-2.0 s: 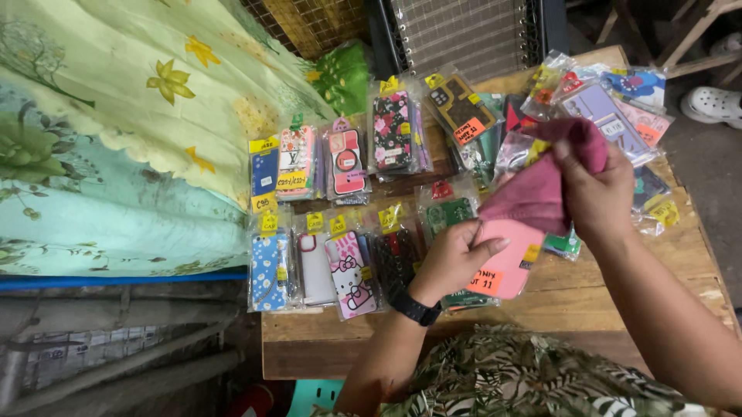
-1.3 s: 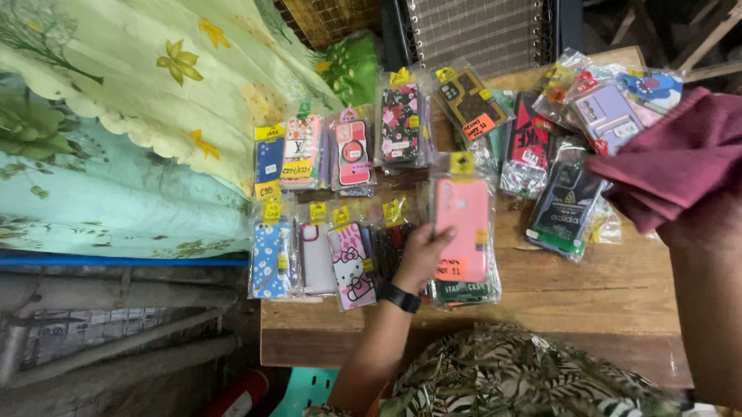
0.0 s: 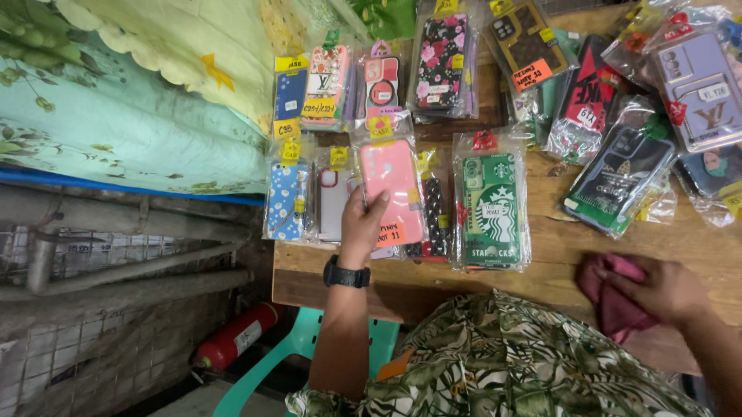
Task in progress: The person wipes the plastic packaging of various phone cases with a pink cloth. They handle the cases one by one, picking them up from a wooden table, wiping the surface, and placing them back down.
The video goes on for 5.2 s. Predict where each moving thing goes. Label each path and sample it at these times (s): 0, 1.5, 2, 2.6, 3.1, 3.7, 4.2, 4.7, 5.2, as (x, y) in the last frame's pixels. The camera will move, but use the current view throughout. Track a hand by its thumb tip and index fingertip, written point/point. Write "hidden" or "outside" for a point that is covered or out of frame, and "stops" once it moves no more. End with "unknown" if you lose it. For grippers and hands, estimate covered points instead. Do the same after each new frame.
dark pink cloth: (614, 294) (611, 291) (643, 227) (687, 105) (708, 126) (526, 232) (547, 141) (548, 231) (610, 172)
plain pink phone case with orange label: (390, 189) (425, 209) (427, 211) (419, 217) stops
lavender LV phone case: (699, 89) (699, 89) (699, 89) (682, 66) (685, 75) (479, 165) (555, 247) (484, 195) (519, 246)
left hand: (387, 193)/(385, 183) (419, 212)/(413, 201) (418, 218)/(398, 199) (402, 212)/(384, 194) (383, 200)/(376, 184) (484, 183)/(485, 136) (504, 208)/(548, 200) (443, 160)/(483, 126) (528, 213)/(527, 186)
right hand: (611, 279)/(620, 267) (618, 275)/(629, 261) (643, 226)/(652, 210) (652, 144)/(730, 90) (659, 150)/(680, 123) (538, 255)/(533, 208) (531, 195)/(530, 150) (522, 256)/(522, 228) (562, 176)/(560, 125)

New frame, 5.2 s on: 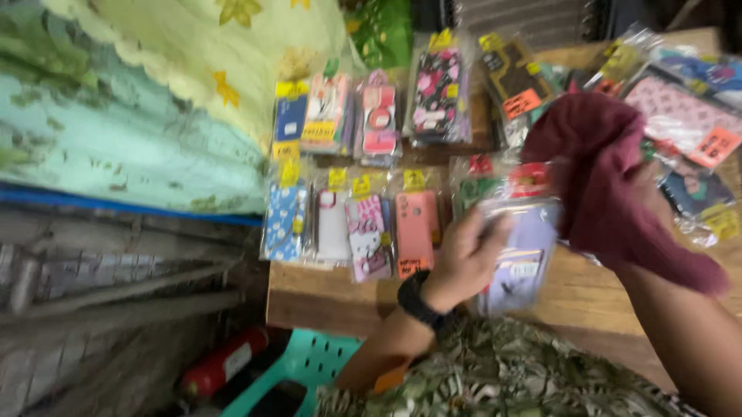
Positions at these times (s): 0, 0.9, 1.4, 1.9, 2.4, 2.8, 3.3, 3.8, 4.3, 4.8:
dark pink cloth: (603, 180) (672, 147) (489, 236) (661, 185) (632, 214) (618, 205) (585, 239) (497, 200) (582, 177) (579, 218)
lavender LV phone case: (518, 249) (463, 189) (430, 194) (368, 230) (375, 222) (381, 219) stops
dark Adidas phone case: (623, 179) (623, 179) (623, 179) (623, 179) (623, 179) (632, 188) (579, 228) (543, 208) (518, 194) (517, 219)
left hand: (525, 219)/(524, 193) (452, 201)/(435, 190) (430, 205)/(413, 179) (364, 222)/(343, 214) (372, 213)/(342, 198) (397, 203)/(370, 179) (523, 223)/(525, 214) (501, 225)/(535, 206) (464, 186)/(473, 161) (504, 197)/(488, 169)
right hand: (557, 184)/(555, 135) (628, 185)/(646, 150) (472, 254)/(479, 218) (655, 198)/(656, 190) (627, 214)/(686, 193) (596, 206)/(673, 181) (591, 241)/(596, 211) (497, 251)/(501, 194) (586, 200)/(573, 152) (557, 232)/(548, 190)

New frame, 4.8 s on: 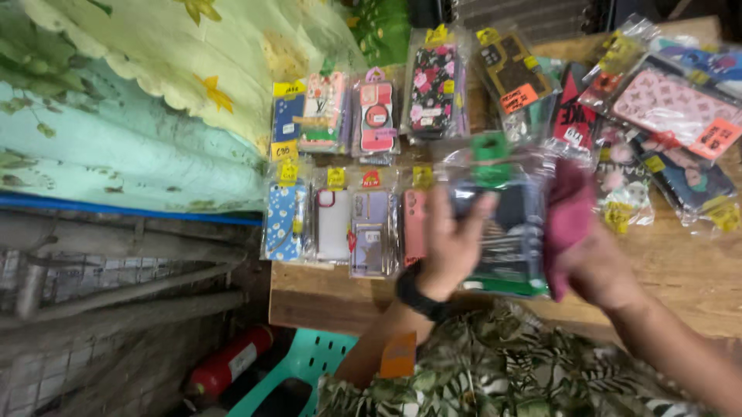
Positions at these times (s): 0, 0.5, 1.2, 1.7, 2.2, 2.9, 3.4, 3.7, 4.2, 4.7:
dark pink cloth: (568, 222) (526, 224) (681, 160) (593, 155) (596, 216) (530, 220) (635, 169) (578, 174) (676, 190) (679, 210)
dark Adidas phone case: (499, 226) (438, 206) (370, 230) (376, 224) (371, 231) stops
translucent pale blue phone case: hidden hidden (602, 160) (607, 127) (538, 198) (508, 165) (541, 227) (507, 248) (318, 206) (332, 212)
left hand: (493, 202)/(477, 174) (436, 217)/(419, 192) (370, 229)/(339, 215) (395, 224)/(365, 197) (522, 220)/(498, 164) (489, 197)/(546, 162) (530, 249)/(525, 199) (499, 252)/(493, 216) (318, 214)/(295, 197) (335, 221)/(314, 205)
right hand: (546, 236)/(537, 195) (521, 236)/(529, 212) (623, 184)/(677, 165) (558, 204)/(610, 145) (593, 253)/(577, 223) (530, 259)/(536, 195) (634, 160)/(607, 165) (548, 193)/(562, 178) (650, 187)/(642, 208) (644, 209)/(673, 211)

